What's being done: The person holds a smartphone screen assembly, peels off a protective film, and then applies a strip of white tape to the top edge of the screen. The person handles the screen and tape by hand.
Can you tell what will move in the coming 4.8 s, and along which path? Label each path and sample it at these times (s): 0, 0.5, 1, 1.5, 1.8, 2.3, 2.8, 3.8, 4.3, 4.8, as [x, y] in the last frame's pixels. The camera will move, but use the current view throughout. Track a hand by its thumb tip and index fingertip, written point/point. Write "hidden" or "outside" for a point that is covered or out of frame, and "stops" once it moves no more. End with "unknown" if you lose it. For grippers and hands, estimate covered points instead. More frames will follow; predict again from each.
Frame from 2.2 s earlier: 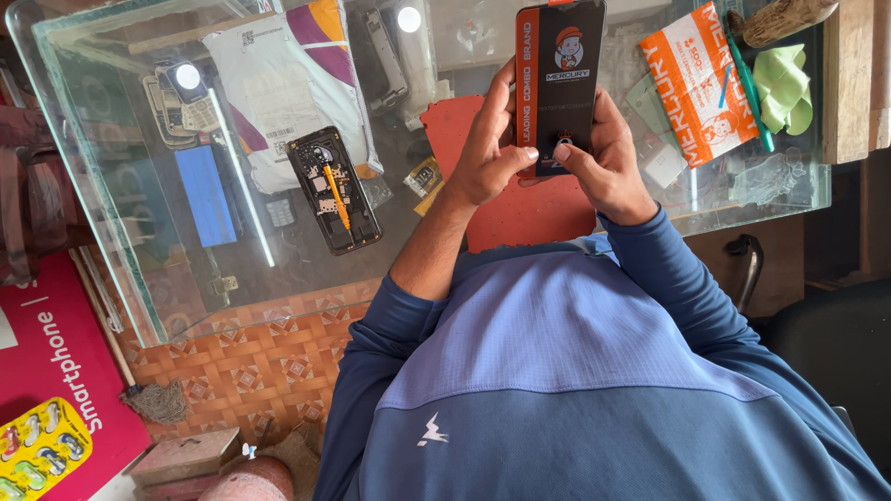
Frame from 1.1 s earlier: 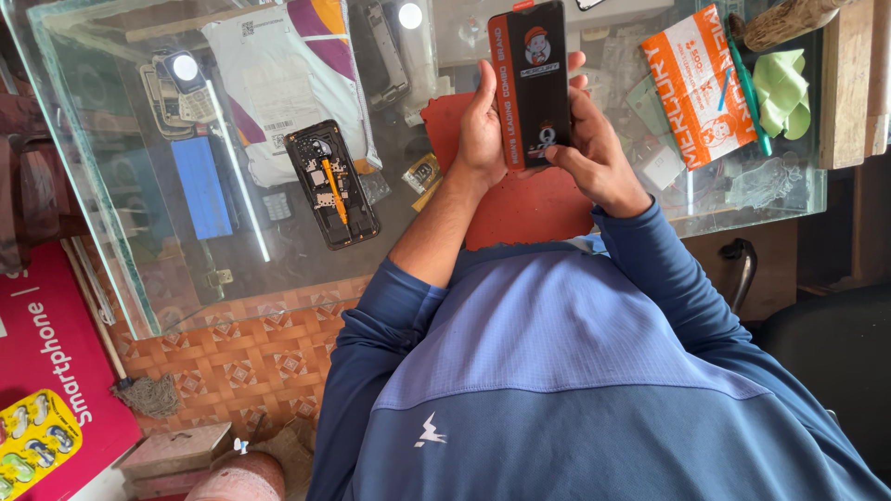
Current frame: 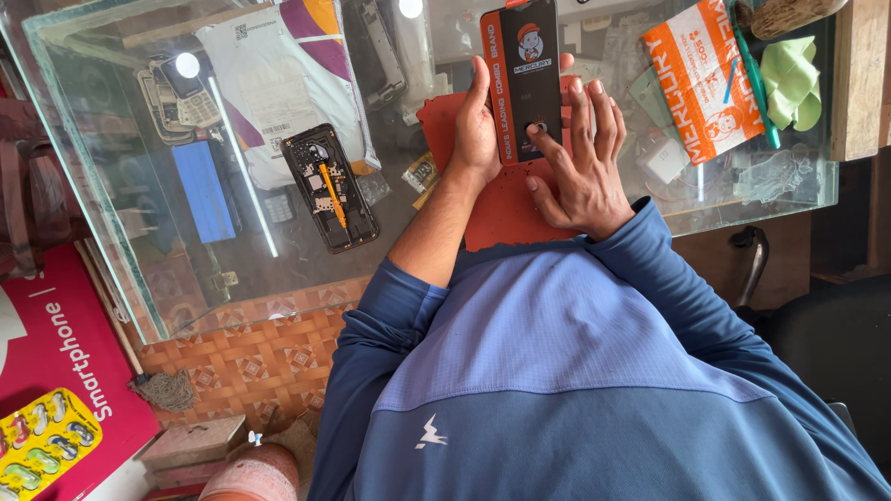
left hand: [470, 59]/[543, 39] [463, 58]/[546, 45] [470, 57]/[545, 45] [474, 62]/[544, 54] [477, 64]/[514, 53] [475, 62]/[525, 57] [470, 58]/[516, 50] [469, 56]/[539, 49] stops
right hand: [529, 175]/[534, 127] [559, 166]/[555, 136] [564, 166]/[551, 140] [542, 168]/[540, 125] [517, 164]/[517, 107] [535, 154]/[547, 94] [524, 166]/[530, 109] [530, 169]/[540, 116] [516, 184]/[512, 137] [544, 170]/[544, 127]

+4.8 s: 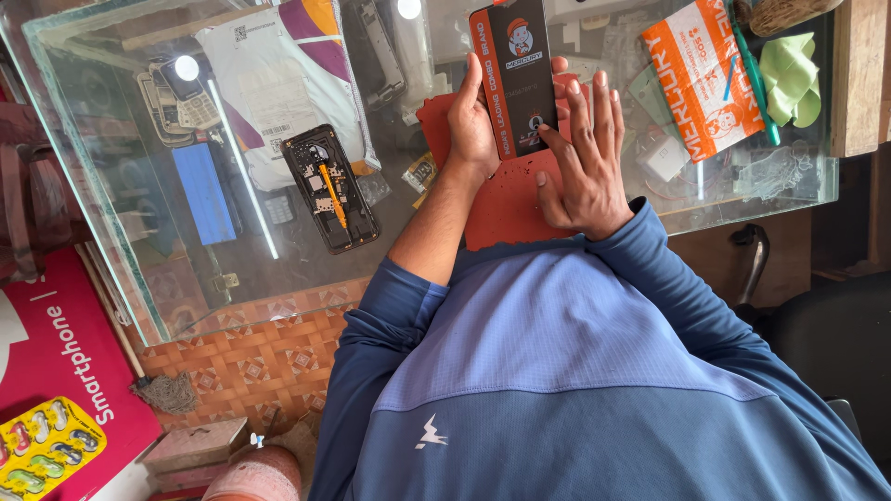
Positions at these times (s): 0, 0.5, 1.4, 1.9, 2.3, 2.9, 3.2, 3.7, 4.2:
left hand: [465, 56]/[540, 46] [472, 64]/[520, 56] [465, 57]/[523, 48] [462, 54]/[531, 49] [458, 53]/[534, 50] [460, 53]/[543, 57] [462, 58]/[516, 49] [462, 61]/[509, 47] [461, 52]/[534, 47]
right hand: [544, 169]/[545, 126] [507, 169]/[510, 107] [515, 173]/[531, 102] [508, 185]/[518, 117] [513, 188]/[527, 118] [524, 183]/[540, 116] [499, 180]/[506, 111] [505, 179]/[523, 101] [506, 184]/[525, 108]

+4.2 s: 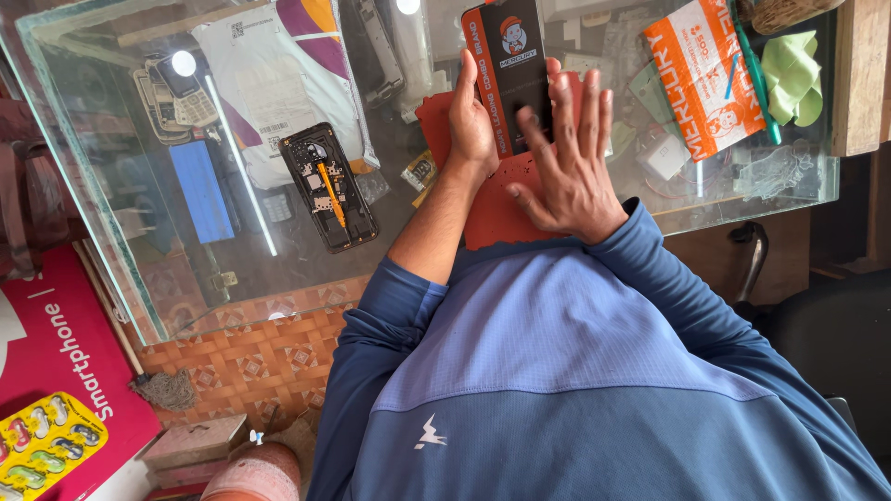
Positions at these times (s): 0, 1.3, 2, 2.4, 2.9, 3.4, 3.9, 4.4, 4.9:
left hand: [460, 52]/[533, 47] [464, 54]/[518, 43] [468, 57]/[515, 44] [469, 56]/[516, 45] [467, 54]/[536, 50] [468, 54]/[540, 50] [467, 54]/[529, 50] [465, 56]/[513, 44] [465, 51]/[545, 53]
right hand: [505, 185]/[523, 109] [501, 175]/[508, 105] [505, 168]/[517, 95] [505, 167]/[522, 94] [510, 163]/[535, 86] [508, 166]/[532, 90] [496, 189]/[504, 114] [504, 182]/[517, 107] [507, 179]/[519, 108]

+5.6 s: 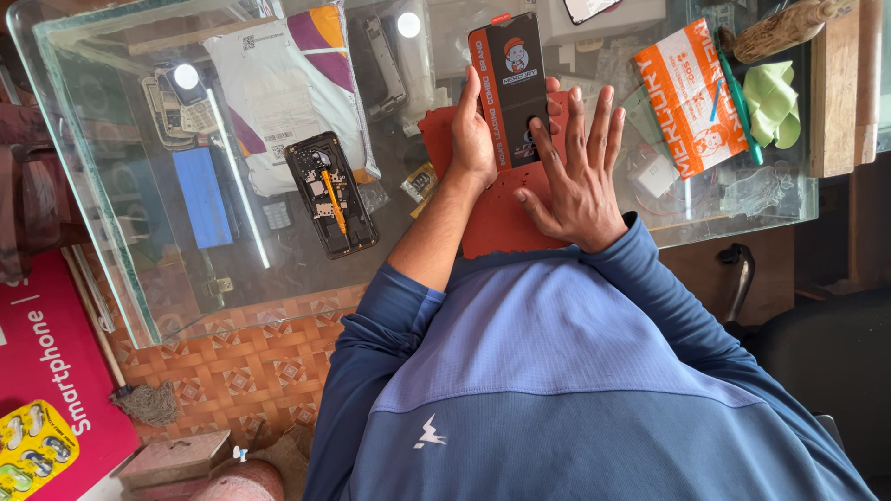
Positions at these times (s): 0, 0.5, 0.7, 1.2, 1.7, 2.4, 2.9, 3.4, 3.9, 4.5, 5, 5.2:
right hand: [513, 187]/[536, 116] [501, 205]/[508, 139] [500, 204]/[502, 143] [509, 199]/[521, 134] [509, 197]/[520, 134] [518, 189]/[535, 122] [502, 212]/[506, 149] [499, 212]/[501, 152] [500, 211]/[503, 150] [495, 207]/[500, 143] stops

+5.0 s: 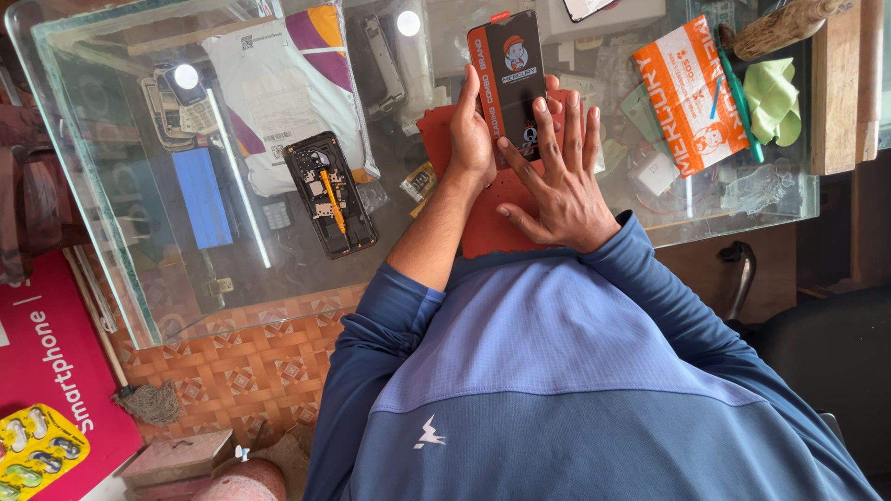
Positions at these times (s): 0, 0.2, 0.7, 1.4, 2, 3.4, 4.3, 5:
right hand: [494, 207]/[500, 141] [495, 209]/[500, 141] [494, 208]/[499, 141] [500, 215]/[502, 149] [501, 212]/[504, 148] [511, 203]/[521, 143] [519, 195]/[536, 135] [525, 190]/[542, 133]

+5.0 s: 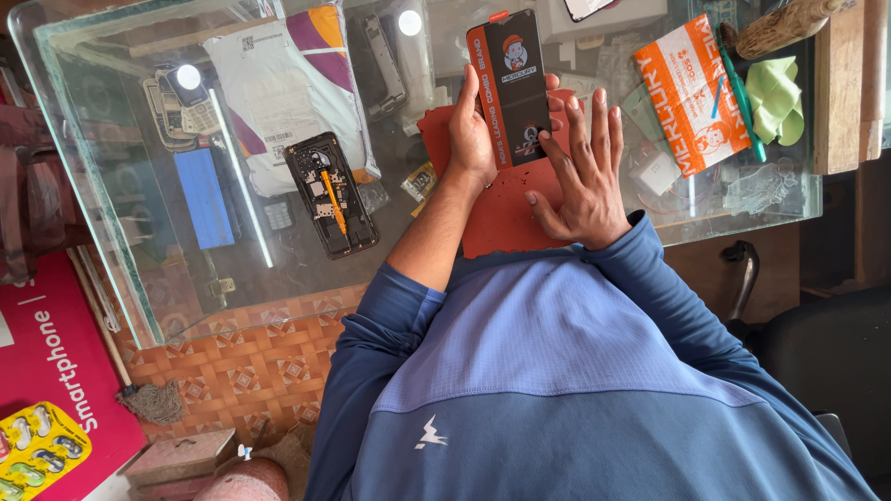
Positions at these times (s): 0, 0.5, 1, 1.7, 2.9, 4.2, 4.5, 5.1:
left hand: [463, 67]/[534, 57] [462, 67]/[535, 62] [460, 66]/[531, 59] [460, 66]/[530, 61] [463, 68]/[516, 60] [465, 70]/[521, 65] [462, 67]/[536, 64] [461, 66]/[530, 61]
right hand: [525, 189]/[542, 131] [543, 181]/[552, 135] [549, 181]/[541, 144] [549, 177]/[542, 143] [509, 181]/[513, 123] [508, 178]/[520, 118] [518, 174]/[536, 111] [513, 186]/[521, 129]

